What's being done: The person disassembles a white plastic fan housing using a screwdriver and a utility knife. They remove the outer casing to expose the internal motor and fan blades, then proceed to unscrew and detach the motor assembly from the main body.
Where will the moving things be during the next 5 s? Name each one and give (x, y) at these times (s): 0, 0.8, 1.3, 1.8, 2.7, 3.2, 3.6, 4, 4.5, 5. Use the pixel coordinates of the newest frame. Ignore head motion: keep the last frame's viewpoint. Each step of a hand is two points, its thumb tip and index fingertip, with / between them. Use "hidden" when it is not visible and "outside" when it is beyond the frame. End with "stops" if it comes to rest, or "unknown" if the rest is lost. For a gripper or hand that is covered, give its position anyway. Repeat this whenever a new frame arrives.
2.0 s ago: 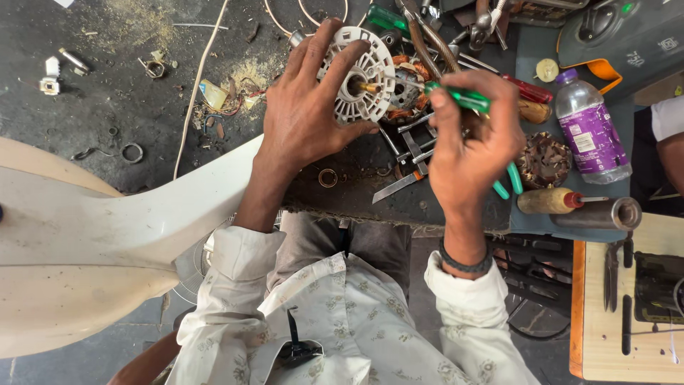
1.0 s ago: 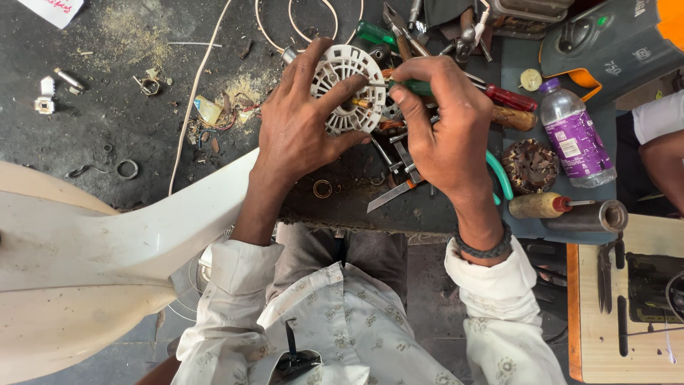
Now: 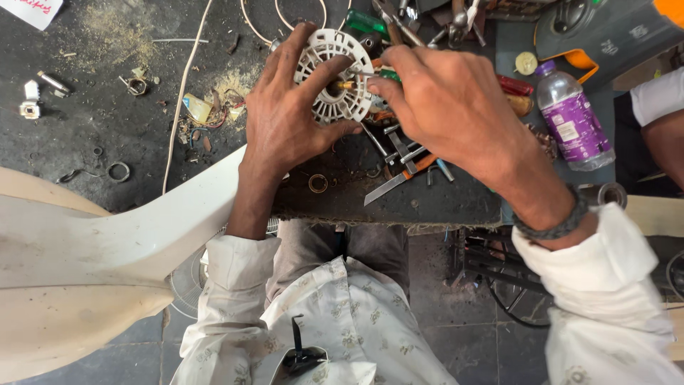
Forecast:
green-handled screwdriver: (389, 75) (377, 75) (370, 73) (395, 63) (379, 75) (370, 79) (372, 75) stops
left hand: (355, 131)/(343, 55) (357, 143)/(335, 41) (355, 150)/(339, 43) (351, 143)/(351, 61) (348, 138)/(358, 71) (347, 135)/(347, 62) (349, 134)/(353, 64) (351, 139)/(354, 67) (350, 133)/(345, 56) (355, 135)/(349, 53)
right hand: (368, 79)/(384, 52) (387, 92)/(412, 69) (378, 85)/(394, 67) (379, 75)/(390, 63) (385, 84)/(394, 73) (410, 104)/(410, 98) (417, 71)/(390, 45) (392, 91)/(397, 102) (413, 98)/(412, 86) (395, 98)/(395, 85)

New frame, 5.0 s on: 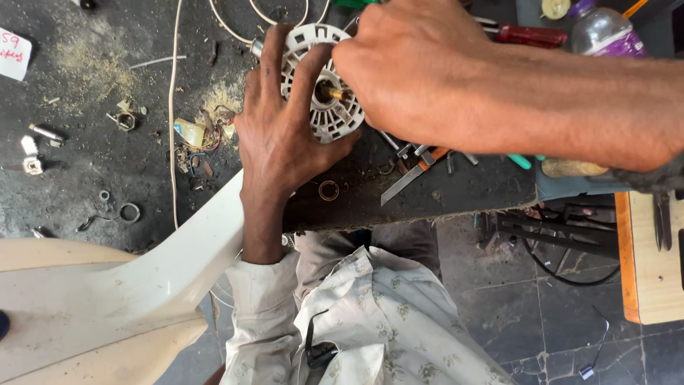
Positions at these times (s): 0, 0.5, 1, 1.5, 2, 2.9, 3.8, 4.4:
green-handled screwdriver: (360, 70) (359, 68) (353, 77) (346, 87) (381, 65) (384, 75) (387, 95) (399, 108)
white slotted fan motor housing: (322, 83) (323, 84) (326, 86) (321, 85) (332, 88) (331, 87) (332, 94) (333, 95)
left hand: (349, 135)/(326, 51) (349, 134)/(326, 48) (350, 137)/(327, 52) (348, 135)/(321, 50) (350, 145)/(326, 53) (355, 141)/(329, 52) (352, 145)/(335, 61) (351, 146)/(333, 63)
right hand: (386, 94)/(385, 78) (380, 82)/(390, 74) (397, 57)/(402, 47) (401, 71)/(402, 58) (347, 76)/(361, 55) (370, 85)/(378, 61) (400, 73)/(401, 57) (392, 123)/(401, 92)

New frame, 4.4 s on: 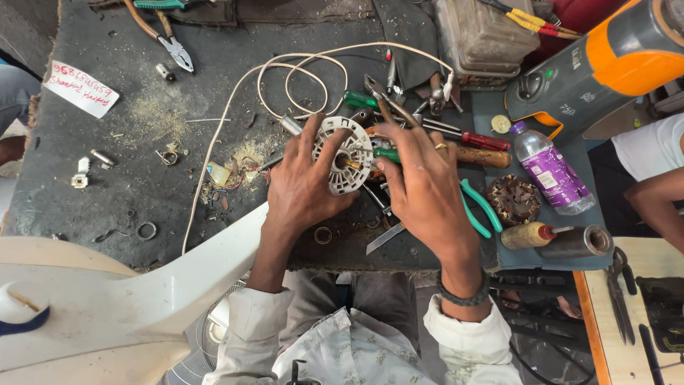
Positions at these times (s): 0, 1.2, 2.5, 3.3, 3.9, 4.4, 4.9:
green-handled screwdriver: (387, 154) (397, 156) (399, 163) hidden hidden hidden (383, 180)
left hand: (352, 196)/(343, 132) (352, 197)/(344, 136) (354, 197)/(352, 143) (350, 194)/(345, 129) (351, 197)/(338, 125) (353, 199)/(318, 123) (352, 199)/(320, 128)
right hand: (382, 164)/(388, 144) (375, 152)/(388, 139) (393, 165)/(389, 153) (361, 162)/(356, 145) (362, 224)/(360, 217) (395, 207)/(391, 198) (385, 185)/(399, 185)

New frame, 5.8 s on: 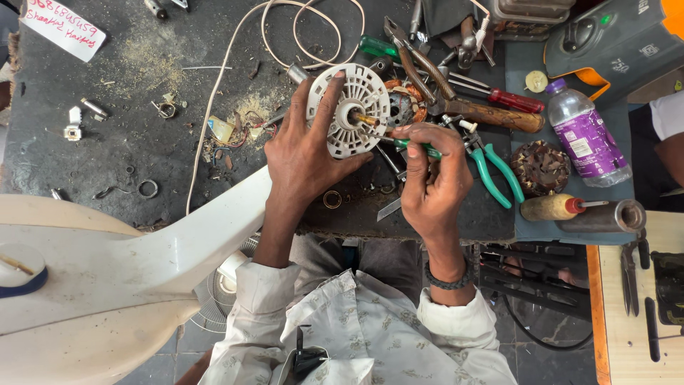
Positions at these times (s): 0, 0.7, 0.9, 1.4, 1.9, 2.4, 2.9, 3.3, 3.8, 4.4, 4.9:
green-handled screwdriver: (408, 144) (392, 136) (392, 136) (398, 158) (392, 145) (371, 147) (402, 155) (400, 151) (393, 151) (398, 152) (400, 146)
left hand: (367, 163)/(336, 77) (362, 168)/(331, 77) (363, 169)/(334, 80) (363, 166)/(326, 75) (367, 158)/(310, 73) (368, 153)/(312, 75) (368, 150)/(317, 74) (363, 154)/(315, 73) (365, 152)/(316, 74) (367, 151)/(318, 73) (365, 154)/(320, 69)
right hand: (411, 144)/(415, 133) (400, 138)/(399, 137) (400, 137)/(400, 134) (397, 166)/(387, 160) (447, 149)/(415, 155) (406, 171)/(384, 182) (419, 139)/(417, 146) (403, 139)/(412, 132) (391, 161)/(395, 142) (402, 136)/(404, 127) (396, 149)/(397, 130)

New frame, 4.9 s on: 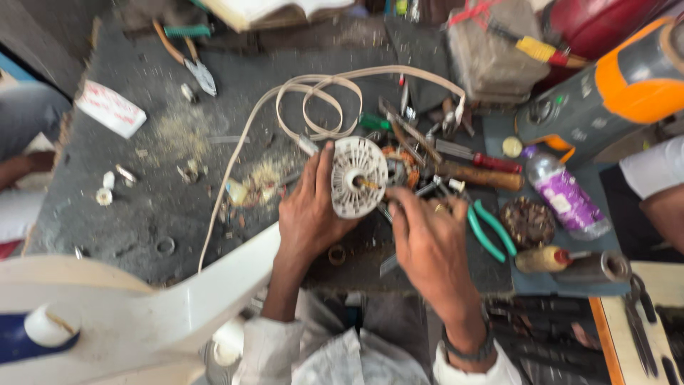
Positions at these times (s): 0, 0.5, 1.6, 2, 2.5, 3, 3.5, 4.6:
green-handled screwdriver: (393, 205) (386, 213) (385, 213) (386, 208) (391, 212) (397, 210) (392, 206) (372, 211)
right hand: (390, 208)/(390, 192) (384, 228)/(385, 198) (376, 224)/(381, 201) (388, 224)/(387, 196) (384, 204)/(390, 191) (392, 213)/(394, 196) (386, 215)/(375, 194) (365, 203)/(370, 189)

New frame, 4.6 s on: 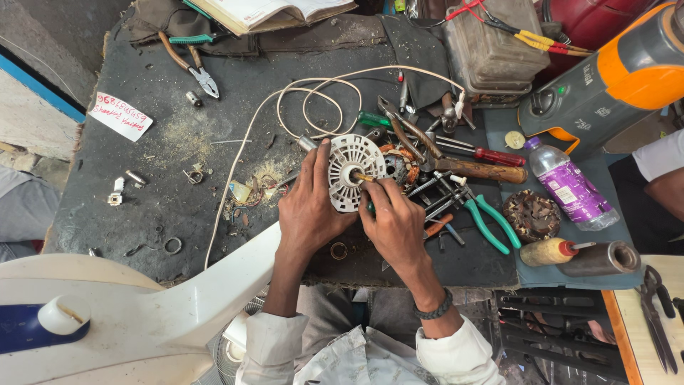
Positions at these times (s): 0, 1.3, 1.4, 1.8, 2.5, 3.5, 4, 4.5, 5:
green-handled screwdriver: (371, 205) (371, 207) (373, 207) (375, 206) (374, 211) (416, 196) (405, 195) (390, 199) (370, 187)
right hand: (364, 197)/(368, 183) (364, 196)/(365, 183) (363, 195)/(364, 185) (364, 191)/(369, 186) (366, 200)/(366, 186) (424, 182)/(418, 184) (388, 191)/(402, 176) (370, 194)/(385, 185) (362, 189)/(368, 184)

